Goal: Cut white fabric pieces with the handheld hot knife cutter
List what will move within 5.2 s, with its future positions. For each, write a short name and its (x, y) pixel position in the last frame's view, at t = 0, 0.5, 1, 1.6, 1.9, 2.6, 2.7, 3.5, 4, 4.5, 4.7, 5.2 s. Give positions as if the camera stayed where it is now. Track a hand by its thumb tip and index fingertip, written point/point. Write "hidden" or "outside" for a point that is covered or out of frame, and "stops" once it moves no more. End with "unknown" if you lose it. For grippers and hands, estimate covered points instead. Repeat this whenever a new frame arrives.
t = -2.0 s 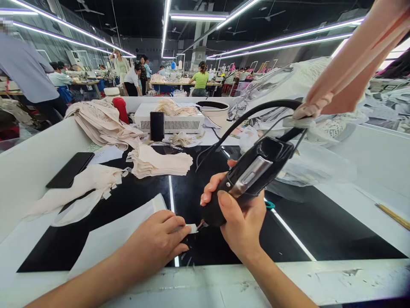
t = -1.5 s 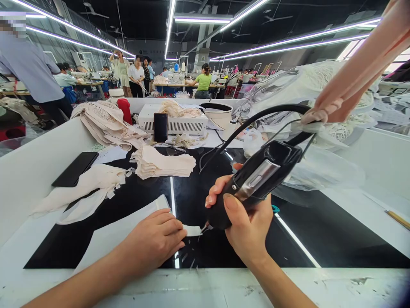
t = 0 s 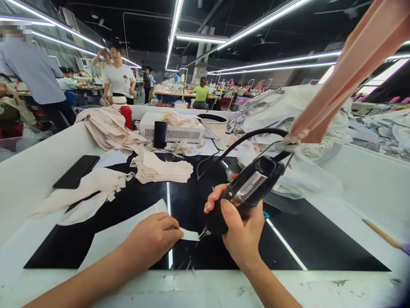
black handheld hot knife cutter: (245, 192) (247, 191) (230, 181) (242, 183) (238, 183) (249, 189) (248, 189) (246, 183) (237, 182) (227, 180) (225, 179) (223, 179)
white fabric piece: (133, 234) (131, 237) (132, 236) (132, 237) (132, 237) (132, 237) (131, 237) (150, 229) (152, 249) (144, 248) stops
left hand: (177, 232)/(181, 238) (175, 234)/(182, 238) (175, 234)/(183, 240) (174, 235)/(183, 239) (175, 233)/(183, 239) (176, 235)/(183, 239) (175, 235)/(183, 240) (171, 223)/(173, 227) (165, 232)/(165, 240) (175, 237)/(181, 225) (173, 239)/(177, 227) (171, 240)/(177, 227)
right hand: (215, 193)/(227, 183) (215, 194)/(231, 179) (202, 186)/(215, 178) (212, 185)/(225, 172) (212, 185)/(224, 173) (216, 193)/(229, 176) (218, 194)/(230, 177) (218, 184)/(230, 176) (212, 183)/(223, 183) (203, 181)/(214, 179) (201, 182)/(212, 178) (199, 179)/(210, 178)

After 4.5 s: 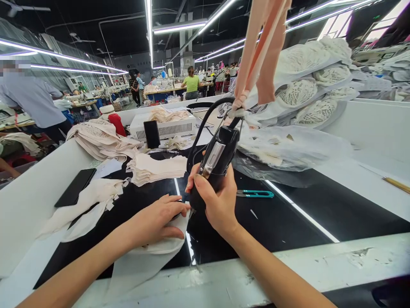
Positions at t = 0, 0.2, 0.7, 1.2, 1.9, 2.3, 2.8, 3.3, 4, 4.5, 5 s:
black handheld hot knife cutter: (214, 167) (212, 167) (210, 166) (209, 170) (207, 177) (207, 177) (207, 176) (217, 179) (224, 185) (232, 181) (192, 150)
white fabric piece: (151, 250) (150, 250) (149, 251) (149, 252) (149, 255) (149, 255) (149, 255) (164, 240) (158, 245) (157, 253) (163, 256)
left hand: (180, 234)/(184, 221) (179, 237)/(181, 224) (178, 237)/(181, 224) (178, 238)/(182, 223) (178, 241)/(185, 220) (179, 239)/(185, 221) (177, 235)/(184, 218) (161, 237)/(170, 243) (163, 215)/(177, 217) (164, 220)/(176, 219) (169, 223)/(179, 219)
right hand: (190, 173)/(203, 168) (188, 174)/(200, 168) (185, 172)/(198, 168) (184, 178)/(195, 174) (180, 189)/(191, 179) (181, 186)/(191, 178) (183, 185)/(192, 176) (188, 185)/(202, 181) (196, 195)/(206, 178) (202, 191)/(211, 170) (173, 161)/(185, 152)

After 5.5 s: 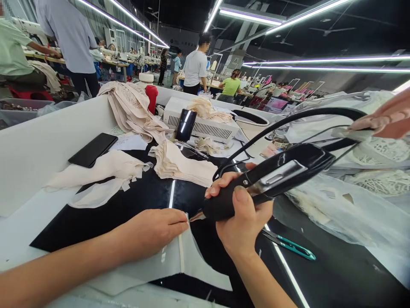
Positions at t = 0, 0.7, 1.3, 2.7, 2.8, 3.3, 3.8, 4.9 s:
black handheld hot knife cutter: (269, 181) (280, 189) (296, 199) (315, 222) (348, 235) (353, 260) (329, 244) (291, 221)
white fabric piece: (163, 259) (162, 259) (162, 257) (162, 254) (162, 253) (143, 237) (143, 240) (146, 245)
left hand: (177, 227)/(187, 231) (174, 226)/(185, 232) (176, 231)/(189, 239) (171, 238)/(185, 245) (169, 236)/(186, 244) (172, 247)/(186, 260) (179, 259)/(189, 263) (179, 255)/(197, 264)
right hand: (232, 181)/(246, 168) (238, 190)/(252, 175) (252, 198)/(264, 187) (265, 219)/(276, 199) (289, 232)/(296, 204) (285, 255)/(294, 230) (278, 244)/(277, 224) (237, 214)/(257, 207)

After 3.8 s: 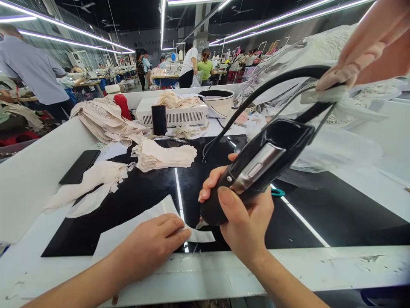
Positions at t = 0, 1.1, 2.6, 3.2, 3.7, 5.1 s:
black handheld hot knife cutter: (255, 171) (235, 166) (284, 133) stops
white fabric piece: (144, 231) (148, 235) (168, 157) (170, 157) (168, 155) (168, 154)
white fabric piece: (87, 181) (87, 181) (87, 181) (87, 181) (87, 181) (149, 223)
left hand: (179, 235)/(190, 236) (180, 233)/(197, 235) (154, 137)/(156, 133) (160, 146)/(157, 144) (118, 158)/(115, 153) (154, 202)/(152, 206)
right hand: (218, 183)/(228, 173) (199, 176)/(215, 166) (182, 152)/(179, 156) (186, 144)/(189, 140) (187, 158)/(183, 155) (154, 190)/(155, 193)

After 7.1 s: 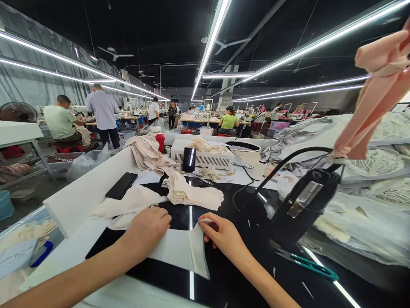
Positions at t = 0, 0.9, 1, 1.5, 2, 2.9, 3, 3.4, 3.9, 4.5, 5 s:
black handheld hot knife cutter: (304, 205) (304, 205) (304, 205) (304, 205) (288, 205) (264, 218) (264, 216) (260, 215) (259, 215) (257, 214) (255, 212)
white fabric piece: (173, 246) (178, 236) (178, 237) (176, 238) (176, 239) (176, 237) stops
left hand: (164, 227)/(168, 232) (195, 273)/(200, 251) (197, 272)/(202, 250) (194, 273)/(204, 258) (191, 275)/(204, 265) (208, 266)/(204, 274) (208, 266)/(206, 274) (207, 266)/(207, 273) (203, 259)/(205, 262) (199, 256)/(208, 266) (199, 261)/(208, 267)
right hand: (197, 222)/(197, 225) (211, 248)/(195, 238) (234, 251)/(215, 236) (272, 209)/(296, 190) (257, 203)/(276, 202) (233, 223)/(250, 218) (233, 221)/(251, 217) (229, 219)/(248, 216) (228, 219)/(248, 212) (230, 219)/(247, 214) (232, 218)/(247, 213)

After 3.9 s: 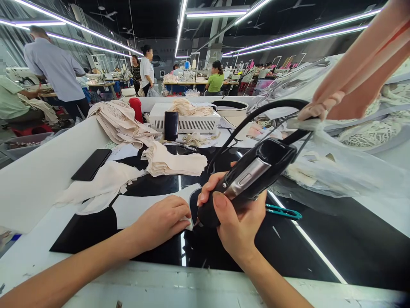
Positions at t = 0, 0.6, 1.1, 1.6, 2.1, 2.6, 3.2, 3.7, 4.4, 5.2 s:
black handheld hot knife cutter: (247, 181) (246, 180) (245, 179) (244, 179) (246, 178) (240, 175) (236, 175) (253, 187) (281, 177) (294, 176)
white fabric piece: (158, 207) (158, 206) (157, 206) (157, 207) (157, 207) (157, 207) (157, 207) (159, 215) (157, 220) (157, 220)
left hand: (187, 220)/(188, 222) (183, 218)/(191, 225) (182, 224)/(191, 226) (182, 223)/(189, 226) (182, 224)/(189, 227) (182, 224)/(190, 226) (182, 224)/(190, 226) (173, 231)/(187, 241) (187, 202)/(183, 208) (198, 197)/(198, 202)
right hand: (208, 186)/(231, 175) (210, 186)/(230, 177) (212, 186)/(230, 176) (213, 187)/(230, 176) (215, 185)/(233, 172) (210, 183)/(229, 175) (204, 180)/(225, 177) (220, 189)/(236, 181) (241, 177)/(262, 174) (249, 176)/(267, 172)

